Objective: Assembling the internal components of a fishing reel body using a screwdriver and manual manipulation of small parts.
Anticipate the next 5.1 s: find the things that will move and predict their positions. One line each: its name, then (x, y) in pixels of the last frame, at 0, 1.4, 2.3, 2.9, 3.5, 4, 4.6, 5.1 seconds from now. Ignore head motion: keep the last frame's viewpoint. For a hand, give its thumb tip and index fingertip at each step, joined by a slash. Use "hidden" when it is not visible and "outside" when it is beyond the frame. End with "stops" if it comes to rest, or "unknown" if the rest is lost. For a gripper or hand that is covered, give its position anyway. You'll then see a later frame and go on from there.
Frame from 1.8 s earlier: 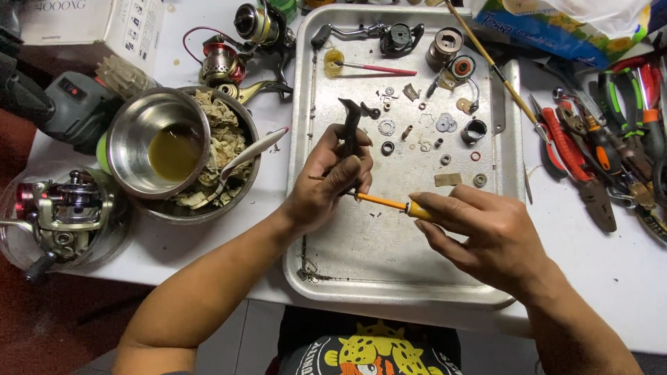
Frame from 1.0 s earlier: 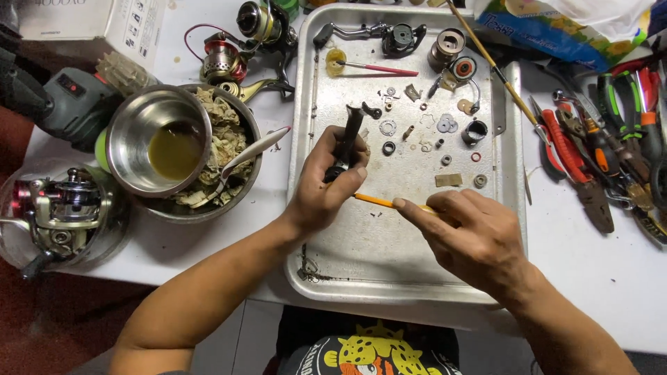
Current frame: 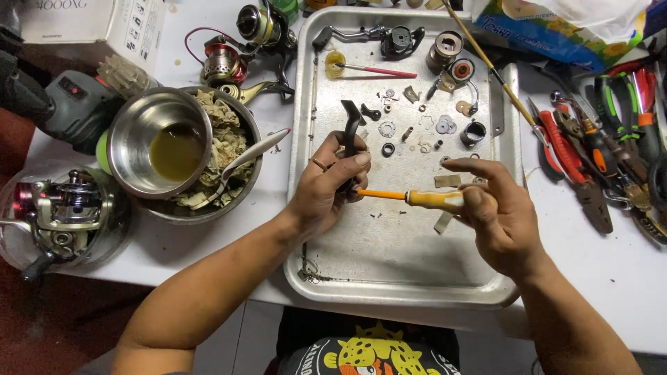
yellow-handled screwdriver: (423, 199) (430, 195) (430, 194) (450, 194) (438, 246) (429, 254) (454, 211) (439, 215)
reel body with gear and shaft: (347, 184) (348, 181) (348, 181) (353, 185) (380, 206) (383, 207) (364, 180) (355, 171)
black reel side cover with foot: (350, 131) (352, 129) (353, 128) (357, 136) (376, 170) (377, 173) (357, 145) (347, 136)
left hand: (365, 158)/(362, 153) (348, 140)/(365, 141) (352, 144)/(364, 142) (353, 166)/(372, 150) (388, 222)/(389, 162) (393, 221)/(394, 169) (370, 192)/(377, 145) (361, 182)/(368, 133)
right hand: (470, 190)/(450, 168) (453, 211)/(481, 143) (474, 206)/(475, 149) (500, 211)/(494, 178) (408, 222)/(404, 216) (403, 223)/(398, 229) (434, 208)/(435, 201) (414, 224)/(422, 203)

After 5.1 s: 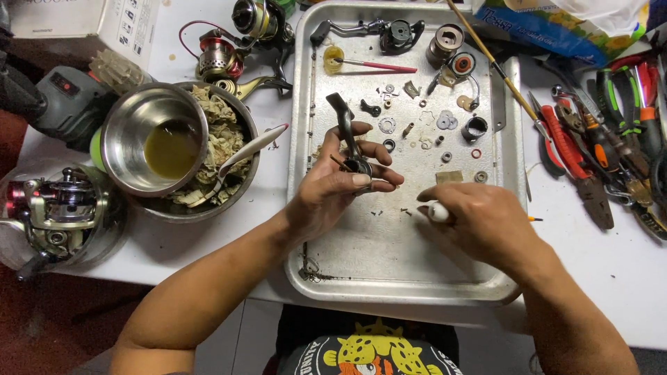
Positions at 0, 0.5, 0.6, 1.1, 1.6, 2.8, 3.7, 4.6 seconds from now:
yellow-handled screwdriver: (440, 213) (423, 218) (423, 217) (422, 218) (529, 183) (411, 216) (445, 214) (389, 211)
reel body with gear and shaft: (355, 169) (353, 169) (353, 169) (353, 168) (353, 165) (348, 165) (345, 162) (339, 161)
black reel side cover with foot: (347, 133) (345, 132) (344, 132) (343, 130) (343, 127) (337, 126) (332, 123) (326, 121)
left hand: (362, 180)/(368, 129) (360, 180)/(366, 125) (360, 179)/(366, 124) (356, 178)/(365, 125) (355, 177)/(364, 123) (351, 177)/(359, 120) (346, 172)/(353, 114) (340, 172)/(350, 113)
right hand: (415, 221)/(423, 200) (418, 225)/(415, 209) (420, 226)/(418, 212) (425, 221)/(423, 212) (513, 189)/(536, 190) (413, 215)/(422, 219) (436, 214)/(431, 193) (384, 223)/(394, 209)

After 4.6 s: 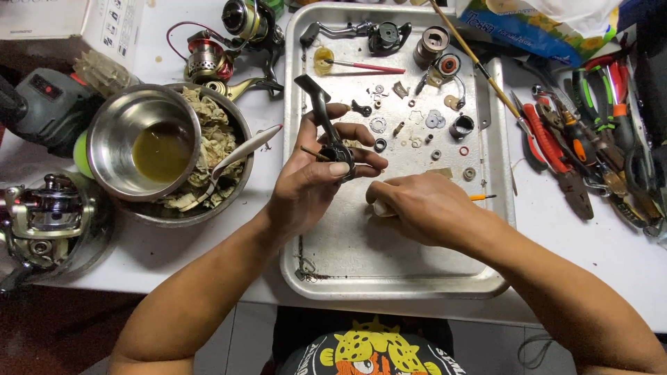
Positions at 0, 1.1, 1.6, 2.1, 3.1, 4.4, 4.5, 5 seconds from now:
yellow-handled screwdriver: (385, 208) (379, 215) (508, 195) (527, 184) (454, 152) (404, 188) (405, 189) (412, 231)
reel body with gear and shaft: (338, 159) (338, 160) (346, 163) (356, 173) (363, 197) (348, 163) (348, 162) (332, 153)
black reel side cover with foot: (324, 120) (325, 120) (332, 123) (355, 129) (392, 179) (372, 224) (372, 227) (364, 213)
left hand: (340, 170)/(347, 112) (342, 171)/(349, 113) (346, 172)/(353, 116) (353, 182)/(381, 121) (368, 155)/(383, 176) (324, 129)/(360, 130) (324, 131)/(362, 128) (306, 120)/(344, 115)
right hand: (379, 220)/(389, 206) (391, 216)/(392, 215) (502, 207)/(508, 195) (500, 185)/(505, 175) (411, 147)/(415, 159) (382, 198)/(387, 189) (385, 203)/(389, 194) (405, 238)/(396, 227)

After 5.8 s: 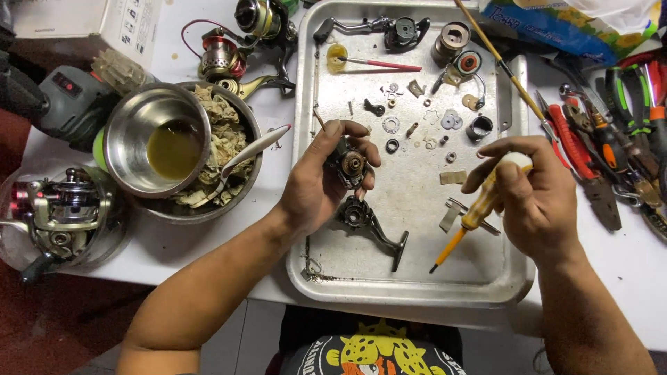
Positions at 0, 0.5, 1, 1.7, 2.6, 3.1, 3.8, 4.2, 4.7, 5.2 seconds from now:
yellow-handled screwdriver: (479, 208) (443, 211) (423, 224) (423, 224) (411, 226) (446, 204) (441, 211) (438, 211) (471, 176) (434, 210)
reel body with gear and shaft: (349, 162) (362, 171) (378, 187) (388, 188) (380, 189) (372, 179) (354, 182) (352, 180) (337, 169) (342, 174)
left hand: (335, 126)/(363, 137) (342, 138)/(378, 136) (361, 172)/(394, 134) (378, 169)/(390, 163) (372, 159)/(384, 168) (362, 150)/(376, 155) (349, 151)/(378, 166) (350, 148)/(369, 170) (331, 142)/(348, 155) (338, 151)/(353, 162)
right hand: (503, 165)/(487, 152) (421, 194)/(427, 172) (402, 211)/(403, 172) (428, 191)/(428, 182) (398, 213)/(415, 204) (444, 196)/(441, 191) (461, 228)/(448, 203) (456, 228)/(442, 204) (488, 196)/(472, 165) (462, 226)/(440, 202)

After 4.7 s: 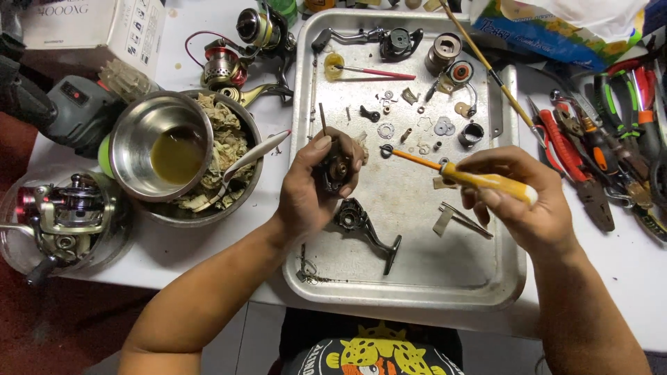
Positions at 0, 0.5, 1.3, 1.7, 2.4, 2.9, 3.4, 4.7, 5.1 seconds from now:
yellow-handled screwdriver: (464, 176) (429, 208) (412, 211) (392, 213) (402, 209) (414, 215) (419, 205) (421, 196) (422, 199)
reel body with gear and shaft: (336, 170) (340, 175) (337, 172) (336, 170) (342, 171) (346, 174) (350, 174) stops
left hand: (329, 144)/(346, 157) (336, 153)/(351, 164) (337, 152)/(349, 163) (339, 151)/(349, 157) (344, 151)/(360, 158) (347, 150)/(360, 161) stops
right hand: (482, 196)/(467, 166) (457, 225)/(436, 202) (422, 231)/(407, 207) (406, 243)/(390, 218) (416, 220)/(394, 214) (410, 236)/(412, 201) (441, 225)/(464, 180) (449, 220)/(466, 169) (448, 225)/(456, 165)

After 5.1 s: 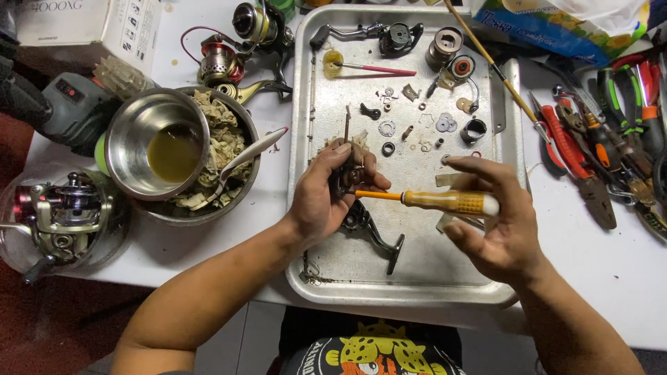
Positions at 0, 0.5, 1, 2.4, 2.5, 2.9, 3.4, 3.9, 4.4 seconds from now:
right hand: (447, 225)/(455, 165) (450, 218)/(463, 161) (448, 203)/(458, 165) (454, 203)/(451, 167) (450, 221)/(472, 168) (443, 219)/(461, 158) (443, 214)/(469, 153) (458, 193)/(447, 168) (459, 205)/(458, 161)

